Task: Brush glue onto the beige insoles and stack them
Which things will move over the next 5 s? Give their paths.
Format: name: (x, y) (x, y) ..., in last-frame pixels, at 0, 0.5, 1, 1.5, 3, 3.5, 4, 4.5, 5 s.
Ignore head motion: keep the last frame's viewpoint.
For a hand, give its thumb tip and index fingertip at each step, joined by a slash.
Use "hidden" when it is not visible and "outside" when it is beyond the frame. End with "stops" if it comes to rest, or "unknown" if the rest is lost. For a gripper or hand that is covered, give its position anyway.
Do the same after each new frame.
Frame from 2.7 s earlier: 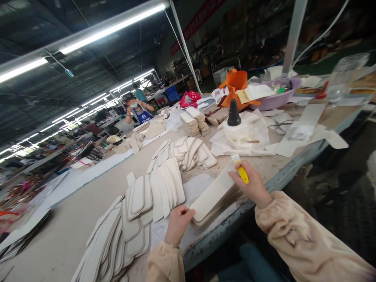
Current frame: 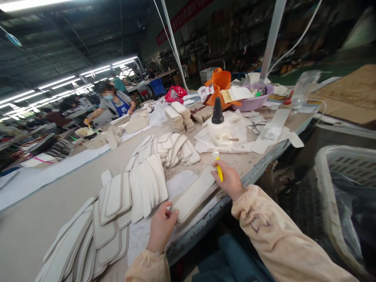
yellow-handled glue brush: (219, 168) (209, 167) (204, 195) (214, 189) (213, 172) (201, 180) (211, 166) (200, 194) (209, 195)
white insole: (194, 193) (181, 206) (189, 269) (200, 273) (200, 218) (199, 220) (199, 216) (198, 221) (197, 221)
beige insole: (196, 197) (158, 244) hidden hidden (199, 225) (200, 220) (200, 216) (198, 225) (199, 224)
left hand: (176, 210)/(173, 205) (179, 212)/(179, 197) (187, 245)/(192, 233) (187, 266)/(220, 261) (197, 236)/(200, 237) unknown
right hand: (214, 172)/(213, 167) (185, 180)/(196, 166) (178, 207)/(192, 192) (186, 199)/(201, 187) (207, 176)/(208, 172) (192, 190)/(196, 178) (203, 171)/(207, 165) (194, 207)/(195, 197) (203, 201)/(203, 194)

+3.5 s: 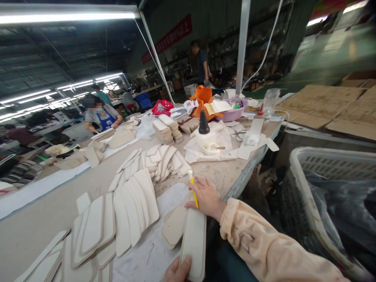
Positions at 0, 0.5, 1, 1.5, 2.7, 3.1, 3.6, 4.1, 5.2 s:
yellow-handled glue brush: (194, 192) (202, 176) (194, 208) (203, 207) (221, 194) (217, 198) (185, 222) (199, 202) (200, 204)
white insole: (195, 237) (195, 234) (195, 239) (194, 239) outside hidden hidden hidden hidden
beige insole: (196, 238) (196, 234) (195, 241) (195, 240) outside hidden hidden hidden hidden
right hand: (185, 205)/(188, 191) (195, 182)/(198, 175) (189, 224)/(189, 212) (197, 216)/(197, 208) (213, 198)/(214, 192) (212, 197)/(206, 196) (178, 222)/(178, 228) (193, 200)/(193, 206) (194, 203)/(196, 210)

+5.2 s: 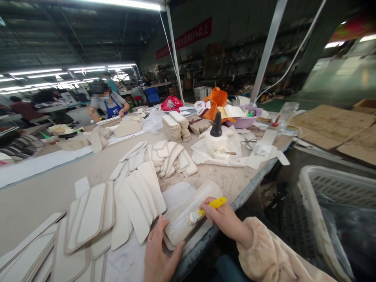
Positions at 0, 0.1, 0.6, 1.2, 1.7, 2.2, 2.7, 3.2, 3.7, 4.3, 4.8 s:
yellow-handled glue brush: (209, 208) (215, 201) (228, 194) (213, 203) (216, 210) (202, 232) (241, 202) (243, 201) (239, 202) (232, 188) (219, 179)
white insole: hidden hidden hidden hidden hidden hidden (128, 212) (128, 212) (130, 215) (145, 235) (201, 210)
left hand: (177, 240)/(160, 217) (178, 240)/(160, 216) (178, 239)/(159, 215) (178, 239)/(158, 216) (178, 239)/(157, 216) (177, 241)/(157, 217) (163, 247)/(147, 229) (141, 240)/(142, 232) (139, 240)/(141, 234) (118, 259)/(107, 252) (168, 229)/(166, 235)
right hand: (203, 205)/(205, 213) (210, 197)/(212, 205) (221, 191)/(218, 191) (210, 205)/(209, 206) (211, 213)/(207, 209) (196, 231)/(193, 238) (235, 199)/(231, 197) (235, 198)/(231, 195) (236, 200)/(230, 197) (226, 191)/(220, 184) (210, 182)/(217, 175)

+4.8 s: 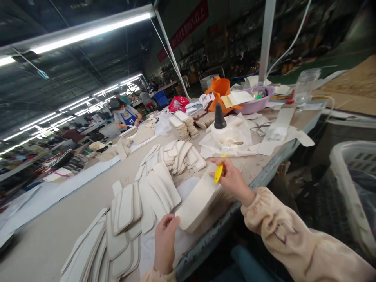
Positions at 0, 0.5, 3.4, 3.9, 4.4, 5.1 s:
yellow-handled glue brush: (220, 170) (218, 169) (197, 164) (206, 160) (209, 157) (211, 159)
white insole: (197, 198) (198, 196) (181, 211) (200, 189) (207, 189) (210, 195)
beige insole: (203, 208) (203, 208) (185, 209) (201, 192) (207, 194) (211, 200)
right hand: (210, 173)/(217, 167) (212, 174)/(214, 169) (183, 171)/(193, 166) (193, 164)/(201, 162) (199, 162)/(205, 159) (199, 163)/(207, 159)

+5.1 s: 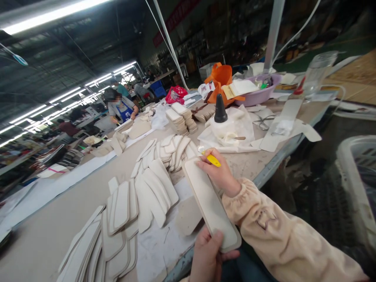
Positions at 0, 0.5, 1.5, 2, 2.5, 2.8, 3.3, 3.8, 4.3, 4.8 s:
yellow-handled glue brush: (211, 158) (210, 159) (216, 160) (214, 174) (194, 216) (209, 187) (215, 181) (219, 218) (228, 253) (225, 262)
white insole: (210, 204) (211, 204) (204, 209) (192, 216) (192, 214) (193, 215) (179, 217) (172, 255) outside outside
beige insole: (211, 205) (211, 206) (205, 210) (193, 216) (194, 215) (194, 216) (179, 218) (173, 255) outside outside
left hand: (223, 230)/(225, 224) (227, 230)/(226, 226) (207, 238)/(206, 232) (179, 234)/(181, 233) (182, 232)/(184, 231) (182, 232)/(184, 232) (153, 220)/(155, 214) (129, 216)/(138, 204) (116, 238)/(123, 224) (111, 226)/(118, 219)
right hand: (198, 163)/(207, 159) (197, 164)/(206, 160) (203, 166)/(211, 159) (211, 181)/(209, 176) (191, 240)/(190, 222) (203, 198)/(203, 189) (206, 188)/(210, 181) (203, 229)/(213, 222) (208, 268)/(220, 252) (203, 272)/(215, 258)

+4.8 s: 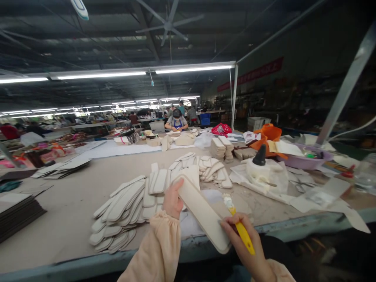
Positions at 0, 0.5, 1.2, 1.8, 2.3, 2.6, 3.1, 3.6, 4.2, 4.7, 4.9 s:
yellow-handled glue brush: (240, 227) (236, 225) (232, 221) (231, 218) (218, 216) (247, 208) (269, 208) (253, 201) (228, 209) (234, 207) (251, 203)
white insole: (201, 212) (201, 212) (211, 216) (207, 208) (191, 201) (165, 178) (162, 177) stops
beige insole: (202, 213) (202, 212) (211, 217) (207, 209) (192, 201) (166, 179) (163, 178) stops
left hand: (182, 177)/(184, 177) (187, 181)/(186, 180) (200, 184)/(199, 184) (203, 196)/(206, 194) (190, 196)/(188, 191) (166, 177)/(163, 172) (196, 212)/(192, 195) (204, 221)/(200, 206) (205, 223)/(197, 202) stops
right hand: (225, 225)/(233, 225) (224, 224)/(230, 224) (220, 218)/(225, 222) (219, 220)/(225, 218) (208, 216)/(213, 216) (238, 207)/(241, 208) (259, 203)/(262, 204) (246, 202)/(247, 201) (226, 203)/(219, 209) (230, 202)/(226, 206) (246, 198)/(242, 202)

